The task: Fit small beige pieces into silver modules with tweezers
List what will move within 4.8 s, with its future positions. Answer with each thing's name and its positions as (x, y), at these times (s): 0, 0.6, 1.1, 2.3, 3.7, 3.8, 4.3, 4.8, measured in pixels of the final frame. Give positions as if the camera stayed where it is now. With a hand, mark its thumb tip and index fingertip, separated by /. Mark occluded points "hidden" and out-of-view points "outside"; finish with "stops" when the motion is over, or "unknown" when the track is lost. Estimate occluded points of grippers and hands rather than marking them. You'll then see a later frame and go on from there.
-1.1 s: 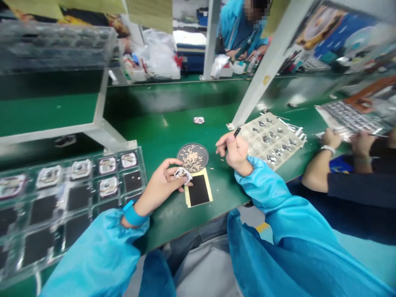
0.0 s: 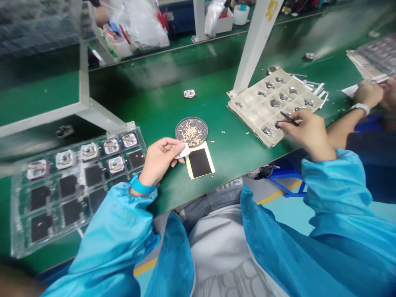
white and silver module: (183, 151) (180, 155) (170, 145) (176, 140) (174, 140) (172, 138) (175, 141) (174, 142)
black tweezers: (289, 119) (197, 117) (185, 136) (189, 133) (187, 131) (186, 129) (190, 124) (186, 139)
small black and silver component: (279, 125) (182, 117) (170, 138) hidden hidden hidden hidden hidden
left hand: (186, 144)/(184, 145) (183, 144)/(180, 149) (162, 135)/(174, 135) (180, 145)/(177, 131) (176, 142)/(176, 133) (175, 141)/(174, 132) (175, 142)/(176, 134) (177, 144)/(179, 135)
right hand: (281, 124)/(288, 119) (188, 121)/(180, 117) (176, 144)/(186, 135) (178, 141)/(181, 135) (173, 140)/(177, 140) (171, 139)/(178, 139) (178, 129)/(180, 133) (179, 143)/(173, 141)

